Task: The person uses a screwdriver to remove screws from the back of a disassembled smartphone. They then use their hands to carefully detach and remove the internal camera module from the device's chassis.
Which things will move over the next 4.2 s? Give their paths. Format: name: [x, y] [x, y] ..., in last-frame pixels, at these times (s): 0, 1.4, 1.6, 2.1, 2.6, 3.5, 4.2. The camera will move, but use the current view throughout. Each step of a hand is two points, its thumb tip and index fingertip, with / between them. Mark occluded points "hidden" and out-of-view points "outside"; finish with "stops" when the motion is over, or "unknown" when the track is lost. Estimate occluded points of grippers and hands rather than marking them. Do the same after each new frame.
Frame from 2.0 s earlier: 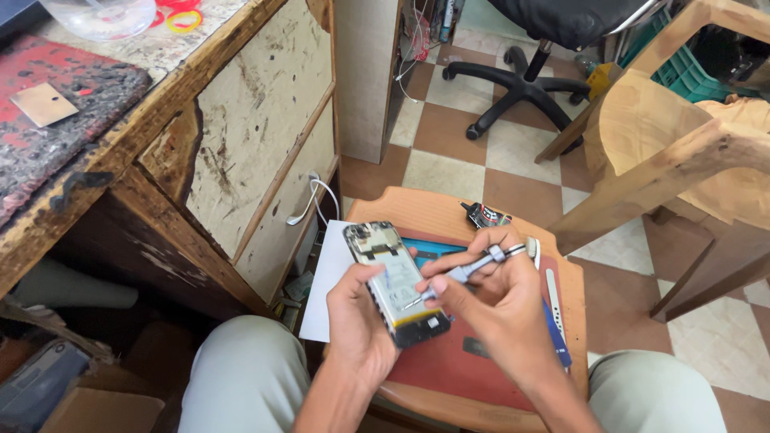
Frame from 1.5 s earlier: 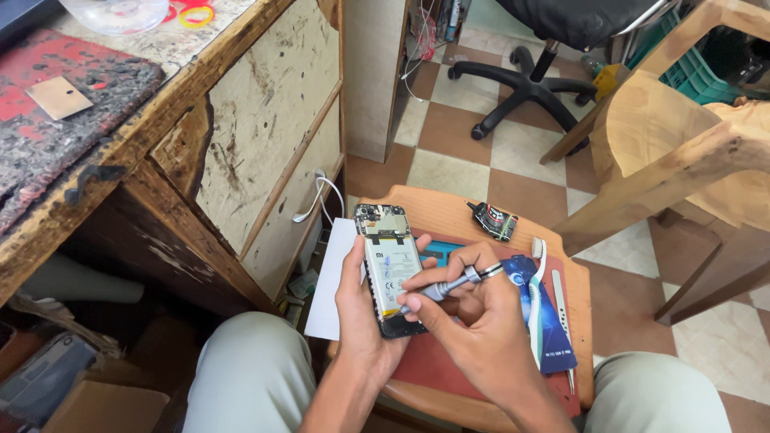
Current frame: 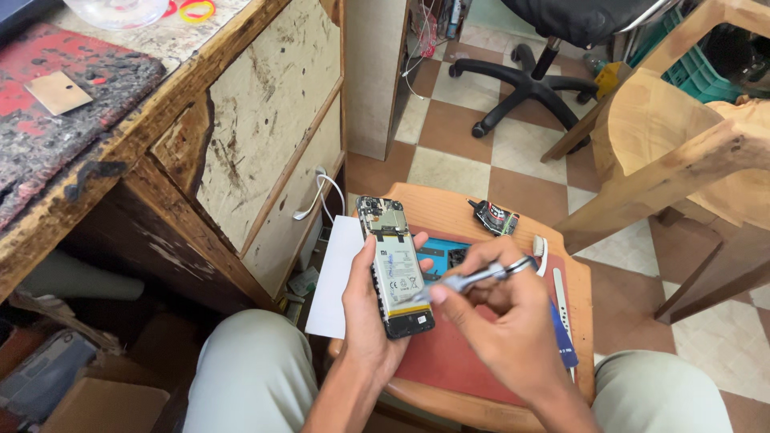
grey precision screwdriver: [461, 281] [469, 287] [462, 294] [451, 295] [453, 296] [498, 257] [494, 278]
left hand: [364, 240]/[404, 229] [410, 263]/[425, 253] [404, 261]/[420, 251] [390, 257]/[408, 244] [393, 258]/[410, 243] [414, 264]/[433, 252] [407, 259]/[430, 255]
right hand: [440, 294]/[464, 275] [439, 295]/[461, 284] [431, 299]/[459, 295] [446, 315]/[447, 288] [429, 313]/[456, 289] [484, 259]/[509, 248] [472, 275]/[494, 271]

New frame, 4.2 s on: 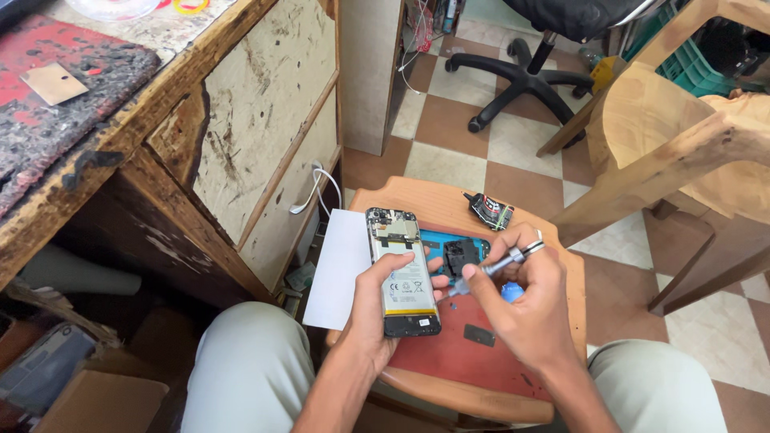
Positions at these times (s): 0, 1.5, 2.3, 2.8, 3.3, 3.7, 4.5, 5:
opened smartphone with exposed battery: [402, 272] [393, 272] [416, 276] [392, 266] [381, 267] stops
grey precision screwdriver: [491, 269] [469, 281] [495, 252] [491, 268] [480, 276] [478, 276] [471, 281] [470, 280]
left hand: [404, 252]/[427, 249] [397, 255]/[414, 245] [427, 267]/[448, 258] [402, 253]/[416, 239] [394, 259]/[399, 239] [394, 258]/[397, 238] [395, 260]/[411, 249] [393, 260]/[397, 243]
right hand: [469, 267]/[491, 263] [468, 290]/[471, 271] [480, 248]/[494, 250] [457, 274]/[491, 262] [449, 282]/[478, 271] [448, 281]/[476, 269] [450, 290]/[470, 276] [458, 293]/[475, 275]

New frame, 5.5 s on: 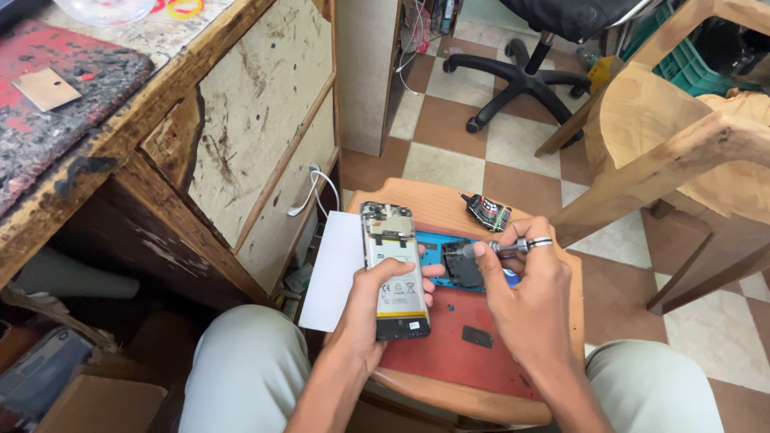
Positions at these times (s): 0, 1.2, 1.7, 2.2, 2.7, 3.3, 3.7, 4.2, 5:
grey precision screwdriver: [500, 248] [454, 296] [442, 295] [449, 289] [445, 292] [461, 277] [470, 276] [461, 282] [460, 285]
left hand: [406, 263]/[423, 250] [393, 259]/[412, 246] stops
right hand: [479, 242]/[503, 246] [419, 296]/[453, 296] [448, 315]/[447, 288] [424, 310]/[452, 289] [460, 320]/[454, 288] [433, 285]/[460, 272] [444, 285]/[472, 270] [433, 291]/[459, 275] [433, 291]/[461, 284]

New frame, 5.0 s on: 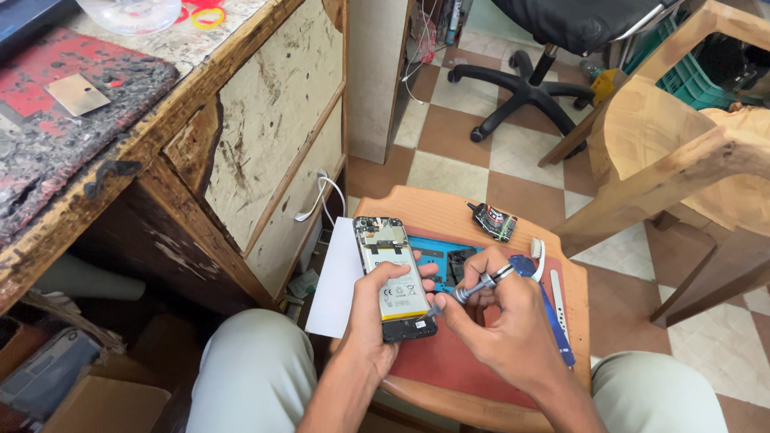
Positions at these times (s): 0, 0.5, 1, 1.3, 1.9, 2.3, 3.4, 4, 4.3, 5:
grey precision screwdriver: [468, 291] [468, 291] [467, 292] [467, 291] [460, 295] [452, 298] [466, 292] [473, 288] [478, 287] [465, 297]
right hand: [441, 297]/[469, 290] [440, 296]/[470, 290] [440, 294]/[469, 290] [442, 293]/[471, 290] [431, 303]/[458, 292] [456, 320]/[454, 293] [441, 292]/[466, 285] [447, 291]/[473, 281] [450, 288]/[476, 279] [439, 297]/[463, 291]

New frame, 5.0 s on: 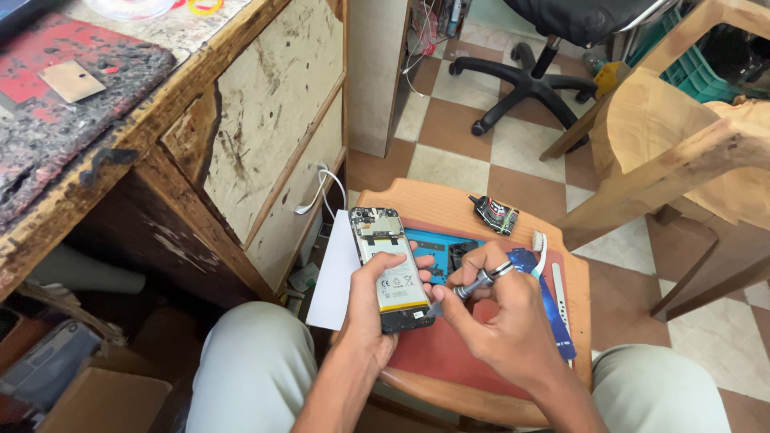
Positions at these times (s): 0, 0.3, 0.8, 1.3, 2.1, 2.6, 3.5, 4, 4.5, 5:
opened smartphone with exposed battery: [391, 269] [390, 270] [389, 268] [390, 271] [387, 269] [387, 269] [410, 277] [399, 272] [394, 273] [392, 272]
grey precision screwdriver: [467, 290] [469, 288] [464, 293] [465, 292] [453, 295] [466, 286] [493, 260] [464, 294] [456, 304] [441, 305]
left hand: [395, 257]/[413, 245] [395, 256]/[412, 246] [394, 257]/[412, 245] [395, 258]/[412, 248] [392, 254]/[409, 245] [391, 252]/[408, 244] [418, 263]/[442, 261] [402, 256]/[428, 249] [381, 242]/[418, 247] [380, 242]/[413, 249]
right hand: [440, 290]/[465, 284] [442, 288]/[468, 283] [437, 304]/[461, 299] [430, 296]/[460, 290] [458, 318]/[458, 292] [439, 297]/[469, 284] [474, 258]/[497, 257] [438, 294]/[463, 290] [419, 306]/[454, 302] [449, 325]/[440, 296]

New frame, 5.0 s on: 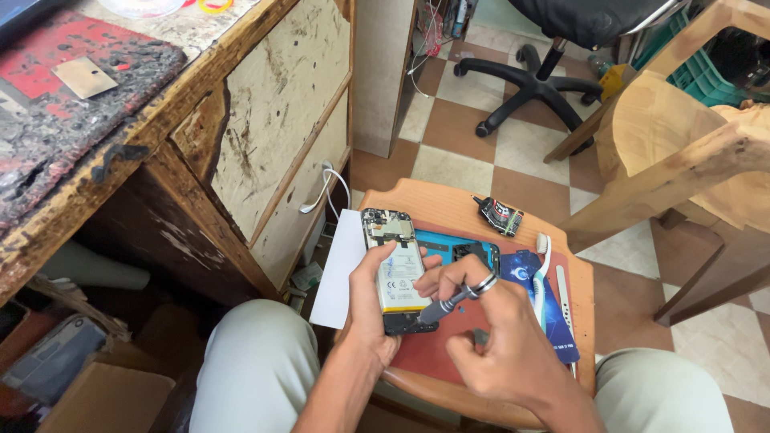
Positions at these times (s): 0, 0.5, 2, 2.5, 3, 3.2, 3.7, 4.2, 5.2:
opened smartphone with exposed battery: [398, 272] [398, 271] [420, 278] [426, 276] [423, 277] [420, 274] [417, 270] [407, 266] [386, 254]
grey precision screwdriver: [448, 304] [459, 299] [525, 255] [501, 266] [490, 281] [501, 276] [511, 300] [514, 279] [514, 279]
left hand: [386, 242]/[419, 249] [387, 246]/[420, 247] [429, 260]/[452, 263] [432, 263]/[457, 258] [430, 262]/[454, 259] [429, 261]/[453, 257] [423, 256]/[446, 246] [407, 247]/[432, 242] [424, 279]/[409, 226]
right hand: [456, 325]/[447, 296] [438, 311]/[461, 297] [508, 253]/[529, 255] [499, 266]/[512, 267] [481, 276]/[489, 270] [494, 273]/[496, 264] [507, 285]/[517, 277] [428, 341]/[435, 309] [428, 323]/[439, 297]

